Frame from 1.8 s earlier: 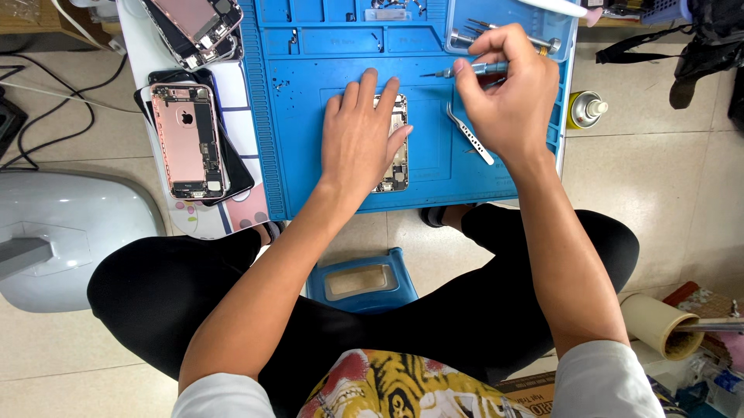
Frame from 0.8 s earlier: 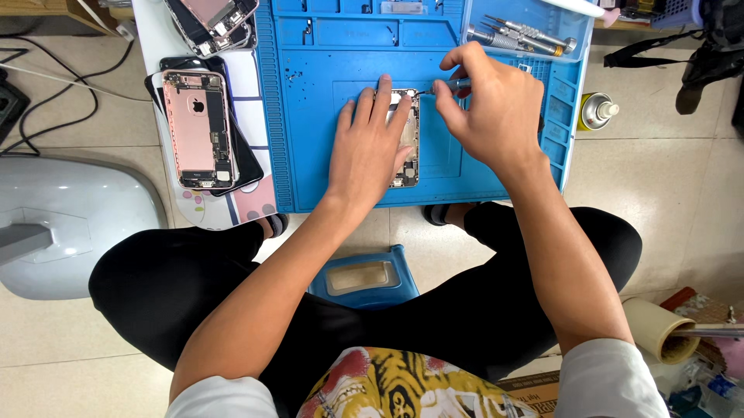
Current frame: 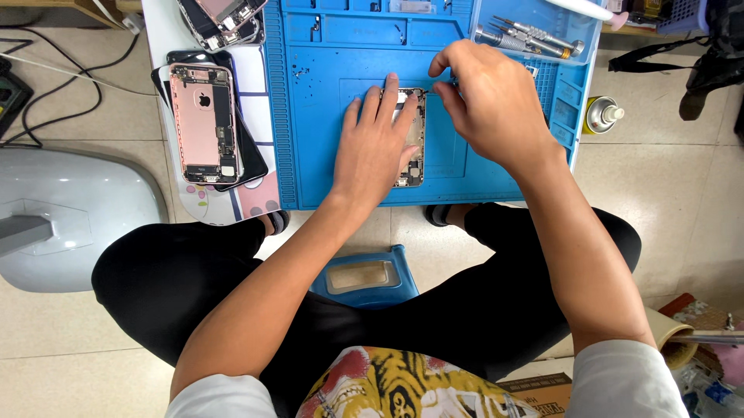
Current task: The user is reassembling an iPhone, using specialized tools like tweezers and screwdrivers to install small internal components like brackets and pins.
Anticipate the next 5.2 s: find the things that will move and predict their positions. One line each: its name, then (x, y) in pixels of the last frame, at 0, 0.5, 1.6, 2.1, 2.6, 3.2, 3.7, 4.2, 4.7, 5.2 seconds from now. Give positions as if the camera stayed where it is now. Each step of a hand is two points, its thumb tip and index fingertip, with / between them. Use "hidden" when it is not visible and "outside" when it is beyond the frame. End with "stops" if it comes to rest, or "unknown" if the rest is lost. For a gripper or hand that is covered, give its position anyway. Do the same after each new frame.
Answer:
teal precision screwdriver: (453, 81) (450, 81) (453, 79) (453, 79) (453, 81) (472, 71) (485, 74) stops
left hand: (416, 148)/(414, 93) (415, 148)/(413, 94) (416, 148)/(413, 94) (415, 148)/(413, 95) (416, 148)/(413, 94) (414, 148)/(412, 96) (435, 123)/(417, 77) (444, 111)/(425, 63) (450, 106)/(433, 59) (453, 105)/(438, 55)
right hand: (443, 85)/(441, 72) (444, 84)/(443, 69) (445, 83)/(443, 69) (435, 85)/(448, 65) (447, 87)/(442, 73) (453, 76)/(463, 58) (485, 63)/(490, 68) stops

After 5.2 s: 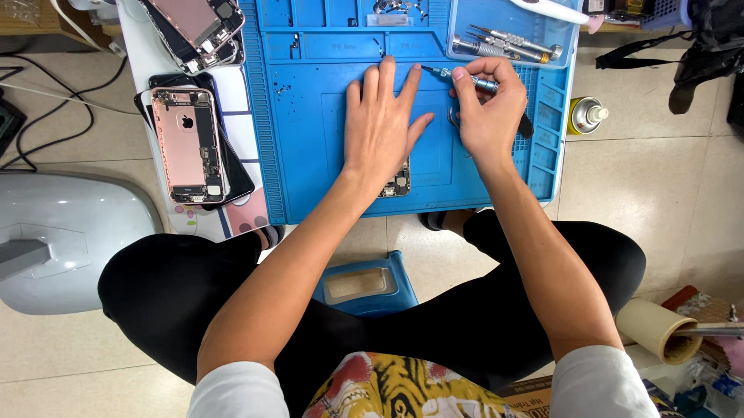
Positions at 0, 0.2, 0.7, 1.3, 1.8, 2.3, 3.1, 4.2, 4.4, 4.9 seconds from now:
teal precision screwdriver: (460, 78) (463, 76) (543, 45) (522, 25) (525, 19) (520, 33) stops
curved metal tweezers: (462, 131) (462, 131) (462, 131) (462, 131) (462, 131) (471, 155) (431, 129) stops
left hand: (433, 113)/(415, 65) (432, 115)/(415, 64) (435, 121)/(415, 66) (436, 123)/(415, 88) (416, 158)/(390, 179) (391, 177)/(383, 140) (399, 167)/(390, 116) (403, 166)/(389, 107) stops
right hand: (458, 67)/(463, 73) (461, 67)/(467, 71) (541, 37)/(538, 33) (536, 31)/(528, 21) (535, 36)/(527, 27) (463, 137)/(471, 128) (422, 114)/(422, 113) (425, 109)/(420, 102) stops

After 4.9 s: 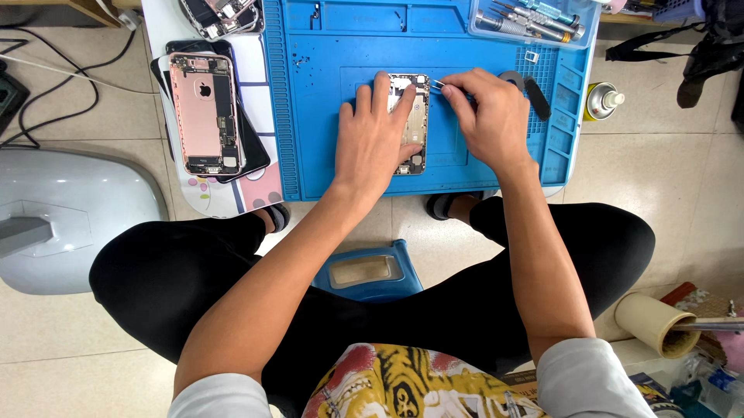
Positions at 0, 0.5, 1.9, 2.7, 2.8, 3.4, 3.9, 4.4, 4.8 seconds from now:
curved metal tweezers: (462, 93) (462, 90) (461, 90) (455, 66) stops
small silver bracket: (422, 79) (422, 79) (422, 79) (430, 49) stops
right hand: (449, 86)/(442, 83) (449, 85)/(442, 81) (448, 80)/(445, 90) (452, 56)/(452, 61) (449, 59)/(451, 61) (451, 59)/(450, 57) (454, 62)/(451, 62) (453, 57)/(450, 63) (451, 54)/(448, 62)

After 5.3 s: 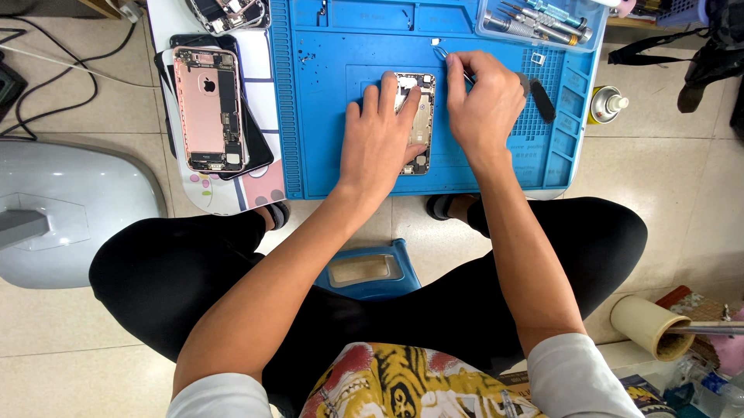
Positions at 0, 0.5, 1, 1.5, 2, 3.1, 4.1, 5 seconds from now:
curved metal tweezers: (464, 72) (464, 70) (466, 70) (467, 68) (467, 67) (468, 90) (467, 91) (461, 89)
left hand: (424, 147)/(414, 87) (424, 146)/(414, 87) (424, 146)/(413, 88) (423, 147)/(414, 88) (423, 146)/(414, 88) (424, 147)/(413, 88) (422, 146)/(412, 87) (419, 72)/(416, 72)
right hand: (454, 57)/(450, 62) (455, 54)/(450, 61) (457, 52)/(453, 57) (459, 51)/(454, 56) (459, 50)/(454, 57) (447, 85)/(447, 79) (445, 85)/(443, 78) (441, 82)/(439, 79)

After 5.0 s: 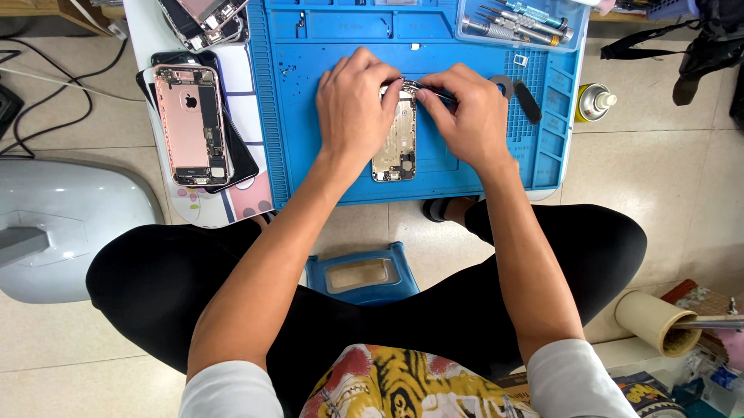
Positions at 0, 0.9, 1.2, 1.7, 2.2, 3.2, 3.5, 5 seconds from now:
curved metal tweezers: (442, 95) (442, 89) (440, 87) (435, 88) (428, 92) (415, 102) (414, 104) (432, 84)
small black camera module: (409, 85) (406, 88) (408, 86) (407, 86) (406, 86) (403, 88) (402, 87) (411, 67)
left hand: (400, 79)/(397, 79) (396, 108)/(398, 76) (395, 106)/(385, 67) (396, 107)/(386, 77) (396, 106)/(387, 74) (393, 105)/(385, 77) (393, 108)/(386, 77) (390, 113)/(388, 76)
right hand: (421, 88)/(420, 85) (408, 84)/(418, 101) (409, 93)/(415, 97) (410, 90)/(413, 91) (404, 97)/(406, 78) (407, 89)/(409, 85) (407, 90)/(409, 88) (422, 69)/(418, 71)

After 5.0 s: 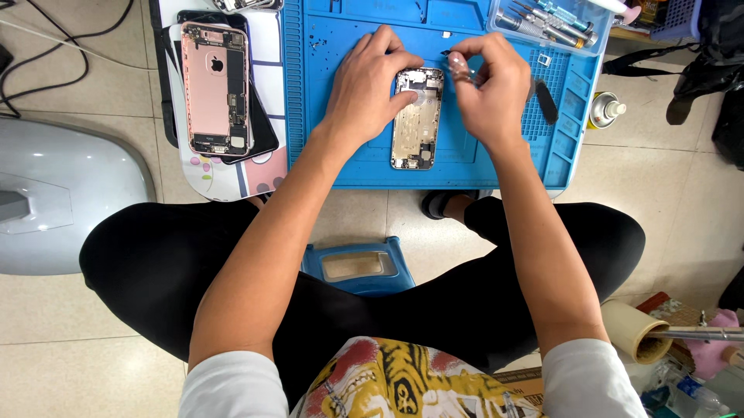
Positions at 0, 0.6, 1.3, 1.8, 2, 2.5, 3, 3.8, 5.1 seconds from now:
curved metal tweezers: (465, 73) (478, 55) (470, 64) (461, 62) (463, 61) (472, 55) (493, 49) (475, 53) (503, 109)
left hand: (417, 100)/(420, 61) (417, 100)/(419, 62) (418, 100)/(419, 61) (419, 100)/(418, 63) (418, 100)/(415, 62) (418, 100)/(416, 62) (418, 100)/(416, 64) (419, 100)/(417, 63) (435, 116)/(418, 121)
right hand: (457, 57)/(453, 58) (457, 49)/(451, 54) (455, 66)/(450, 67) (445, 59)/(436, 45) (442, 59)/(437, 50) (452, 51)/(454, 58) (471, 46)/(469, 46) (454, 48)/(454, 42) (509, 82)/(512, 78)

